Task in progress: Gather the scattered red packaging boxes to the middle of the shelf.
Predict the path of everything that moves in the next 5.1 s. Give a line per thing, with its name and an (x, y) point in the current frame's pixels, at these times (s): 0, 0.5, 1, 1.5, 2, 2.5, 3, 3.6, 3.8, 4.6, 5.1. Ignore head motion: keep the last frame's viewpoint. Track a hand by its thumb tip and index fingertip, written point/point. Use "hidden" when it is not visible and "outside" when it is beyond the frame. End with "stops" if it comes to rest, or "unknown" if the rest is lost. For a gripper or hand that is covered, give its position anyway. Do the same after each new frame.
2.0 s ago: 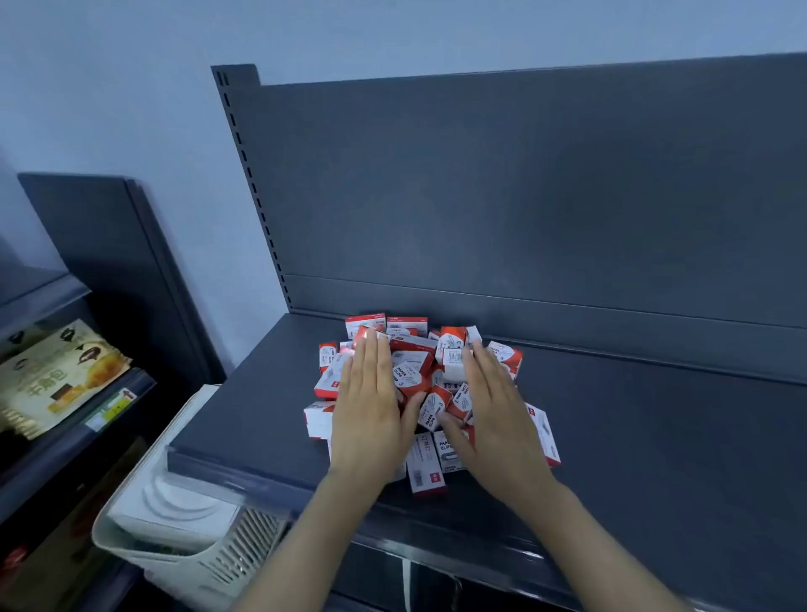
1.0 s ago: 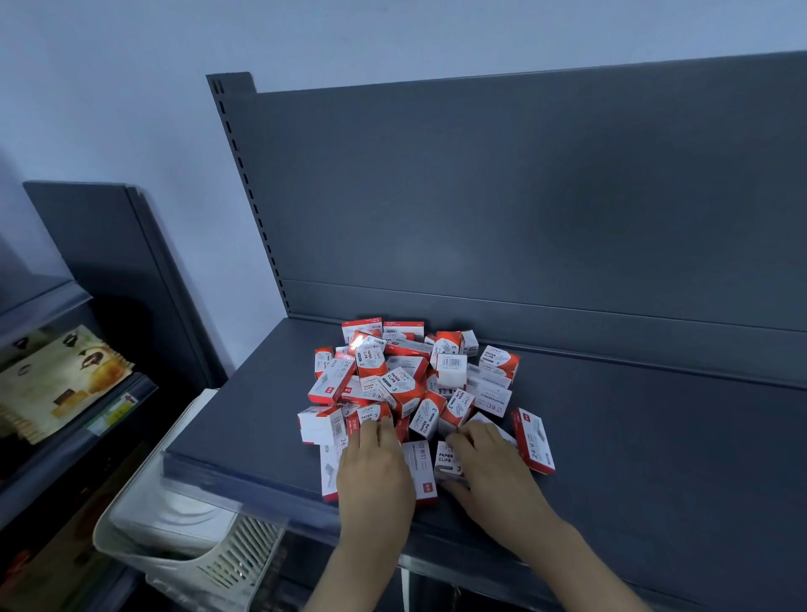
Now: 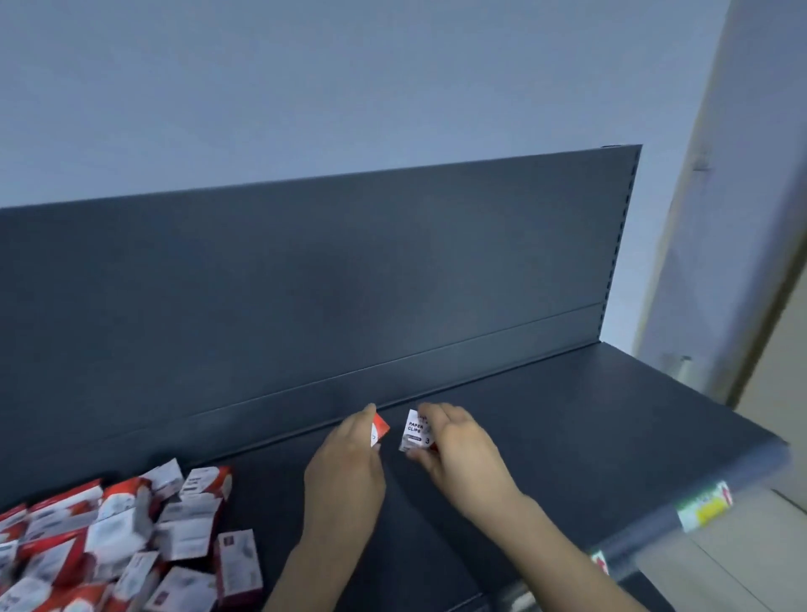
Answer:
small red-white paper clip box: (378, 428) (617, 403) (609, 402) hidden hidden hidden hidden hidden (609, 415) stops
small red-white paper clip box: (416, 430) (640, 398) (658, 410) (669, 416) stops
small red-white paper clip box: hidden hidden hidden hidden hidden hidden outside (112, 524) (276, 459) (601, 393) (591, 405)
small red-white paper clip box: (136, 578) (136, 578) (136, 578) (136, 578) (136, 578) (136, 578) (108, 611) (208, 503) (335, 453) (631, 405) (621, 397)
left hand: (369, 438)/(368, 393) (610, 461)/(623, 425) (633, 458)/(627, 428) (592, 380)/(518, 347) (375, 468)/(322, 434) outside/(9, 591) outside (100, 533)/(107, 507) (280, 457)/(267, 436) (604, 392)/(592, 379) (586, 400)/(576, 397)
right hand: (407, 437)/(412, 404) (628, 405)/(629, 387) (650, 418)/(650, 404) (578, 386)/(575, 349) (401, 457)/(394, 403) (116, 589)/(123, 528) outside/(70, 586) (164, 534)/(184, 467) (319, 467)/(333, 420) (639, 405)/(640, 380) (626, 397)/(627, 385)

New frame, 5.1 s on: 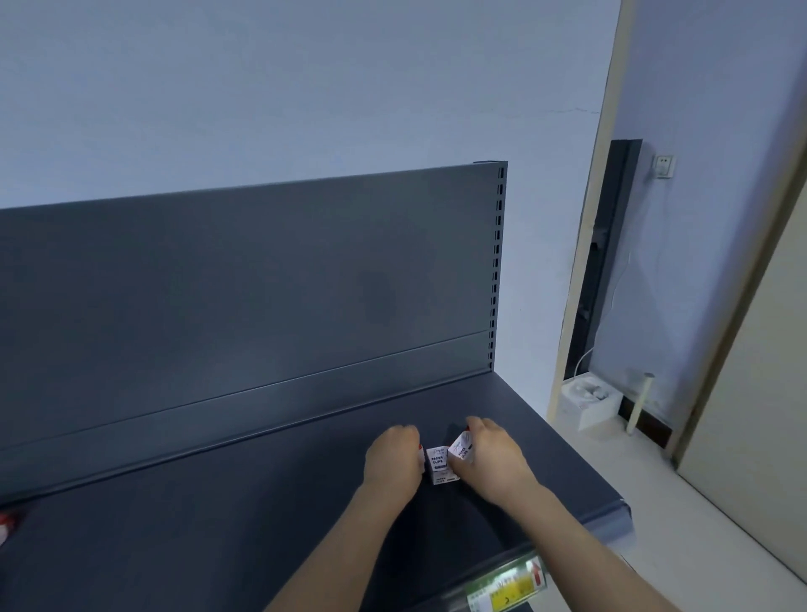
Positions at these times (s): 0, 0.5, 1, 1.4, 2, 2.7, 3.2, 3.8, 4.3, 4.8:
small red-white paper clip box: hidden hidden hidden hidden outside outside (339, 432) (412, 423) (396, 434) (396, 434)
small red-white paper clip box: hidden hidden hidden hidden outside outside (358, 411) (434, 414) (434, 430) (434, 430)
left hand: (411, 450)/(407, 445) (363, 427)/(334, 411) (79, 546)/(37, 523) outside outside outside (348, 429)/(331, 415) (407, 419)/(400, 417) (397, 379)/(363, 347) (191, 431)/(133, 393)
right hand: (451, 450)/(464, 433) (392, 413)/(416, 370) (139, 509)/(172, 435) outside outside outside (364, 410)/(360, 392) (439, 416)/(438, 411) (413, 375)/(420, 343) (244, 424)/(260, 378)

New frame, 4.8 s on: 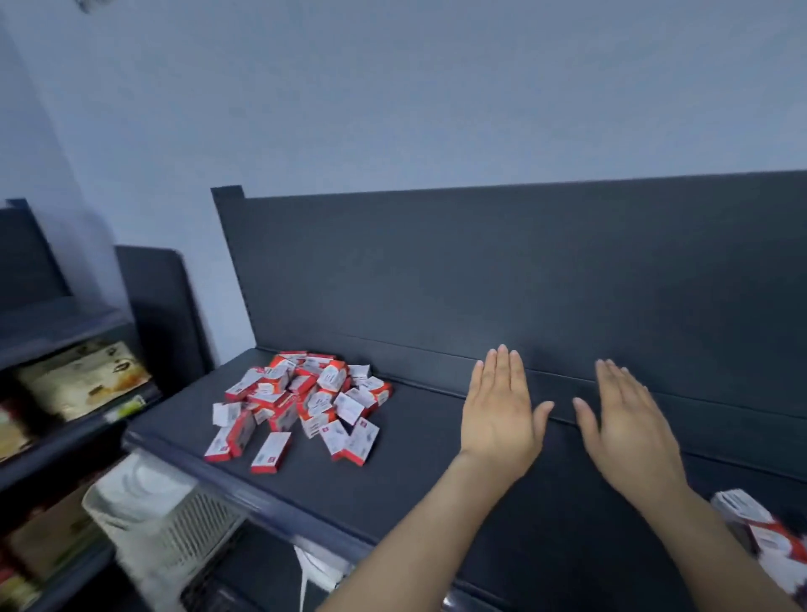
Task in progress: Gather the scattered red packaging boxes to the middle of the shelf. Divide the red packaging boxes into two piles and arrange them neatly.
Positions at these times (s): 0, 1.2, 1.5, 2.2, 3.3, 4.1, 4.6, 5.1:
small red-white paper clip box: hidden (277, 365) (275, 365) (444, 364) (729, 564) (714, 605) stops
small red-white paper clip box: hidden (304, 421) (301, 423) (439, 399) outside hidden hidden hidden
left hand: (545, 392)/(509, 342) (289, 375)/(277, 373) (271, 386)/(273, 376) (436, 365)/(435, 350) (731, 567)/(708, 546) (579, 420)/(541, 381) (366, 373)/(349, 340) (279, 358)/(265, 332)
right hand: (581, 407)/(604, 372) (310, 420)/(309, 402) (310, 425)/(305, 408) (437, 403)/(453, 394) outside (624, 426)/(665, 403) (384, 376)/(410, 342) (309, 369)/(327, 336)

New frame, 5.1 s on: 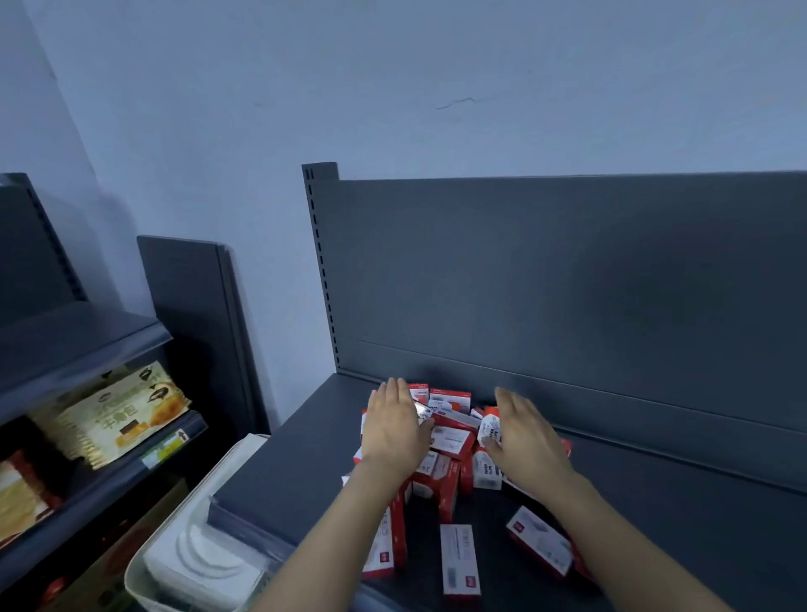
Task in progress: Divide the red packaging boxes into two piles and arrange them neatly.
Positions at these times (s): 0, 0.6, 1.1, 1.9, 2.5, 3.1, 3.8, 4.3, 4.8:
small red-white paper clip box: (421, 413) (426, 409) (482, 371) outside outside outside stops
small red-white paper clip box: (490, 428) (487, 431) (543, 418) outside outside hidden hidden hidden hidden
flat red-white staple box: (375, 443) (375, 443) (375, 443) (375, 443) (375, 443) (375, 443) (375, 443) (389, 431) (403, 414)
left hand: (432, 410)/(399, 369) (423, 419)/(424, 408) (484, 372)/(474, 366) outside outside outside (513, 429)/(481, 376) (403, 437)/(371, 419) (397, 413)/(387, 420)
right hand: (482, 427)/(495, 378) (483, 439)/(484, 399) (529, 427)/(543, 392) outside outside outside (544, 449)/(561, 400) (431, 444)/(444, 412) (462, 440)/(450, 416)

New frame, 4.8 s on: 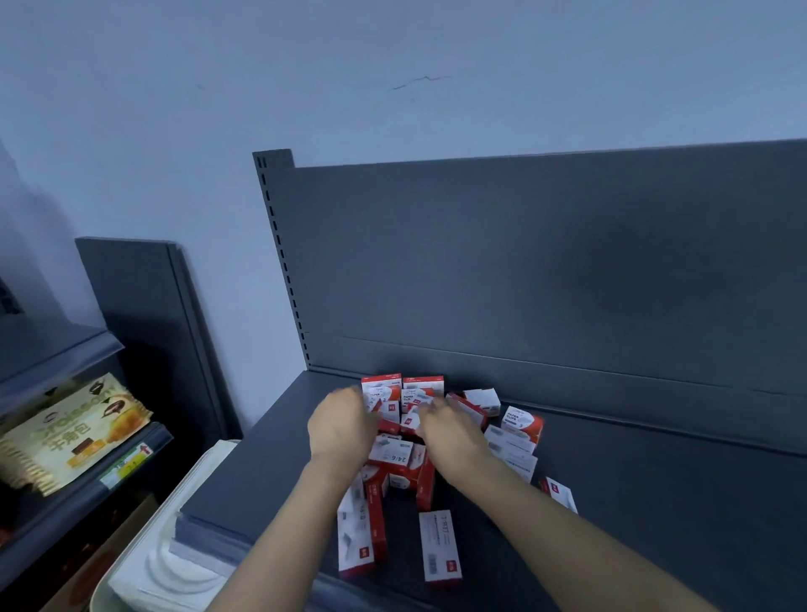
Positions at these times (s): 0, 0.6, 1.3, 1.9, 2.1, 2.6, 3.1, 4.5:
flat red-white staple box: (375, 406) (736, 482) outside outside stops
flat red-white staple box: (414, 418) outside outside outside outside stops
flat red-white staple box: (377, 520) (377, 520) (377, 520) (377, 520) (377, 520) (386, 504) (395, 489) outside
flat red-white staple box: (440, 546) (440, 546) (440, 546) (440, 546) (440, 546) (440, 546) (429, 523) outside
left hand: (369, 405)/(359, 413) (733, 486)/(694, 469) outside outside/(764, 429) (728, 497)/(649, 428) (431, 487)/(392, 450) (384, 499)/(388, 484) outside
right hand: (437, 427)/(424, 404) outside/(795, 492) outside outside (752, 502)/(757, 434) (444, 512)/(453, 472) (419, 538)/(428, 489) outside

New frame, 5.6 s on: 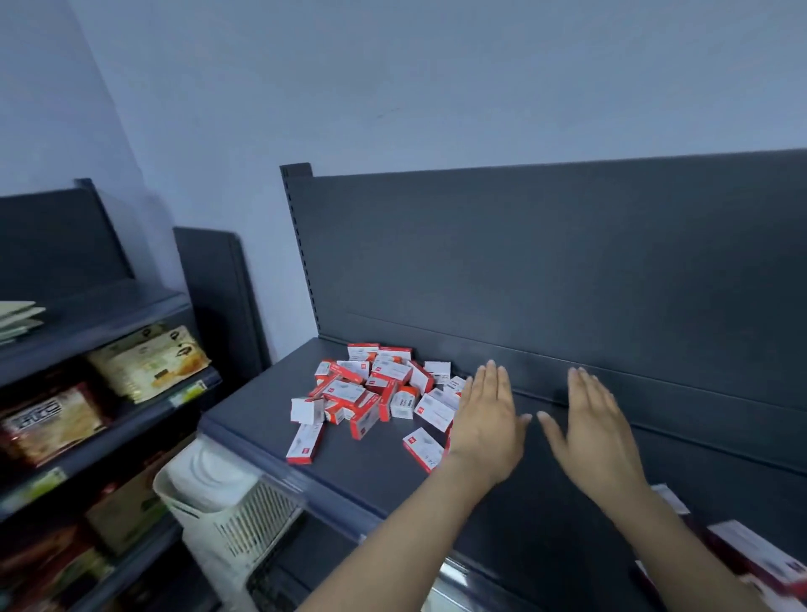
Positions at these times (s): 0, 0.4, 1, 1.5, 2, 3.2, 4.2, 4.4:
small red-white paper clip box: (306, 410) (306, 410) (313, 404) (343, 357) (561, 394) outside outside hidden
flat red-white staple box: (344, 392) (341, 391) (336, 390) (376, 371) (615, 430) outside hidden hidden
left hand: (524, 406)/(496, 358) (384, 383)/(361, 348) (327, 403)/(307, 405) (362, 356)/(336, 362) (588, 401)/(552, 372) outside (552, 429)/(512, 382) (503, 421)/(466, 379)
right hand: (541, 416)/(575, 373) (420, 393)/(443, 356) (329, 394)/(342, 374) (376, 376)/(386, 359) (612, 438)/(628, 424) outside (617, 442)/(637, 417) (569, 418)/(590, 384)

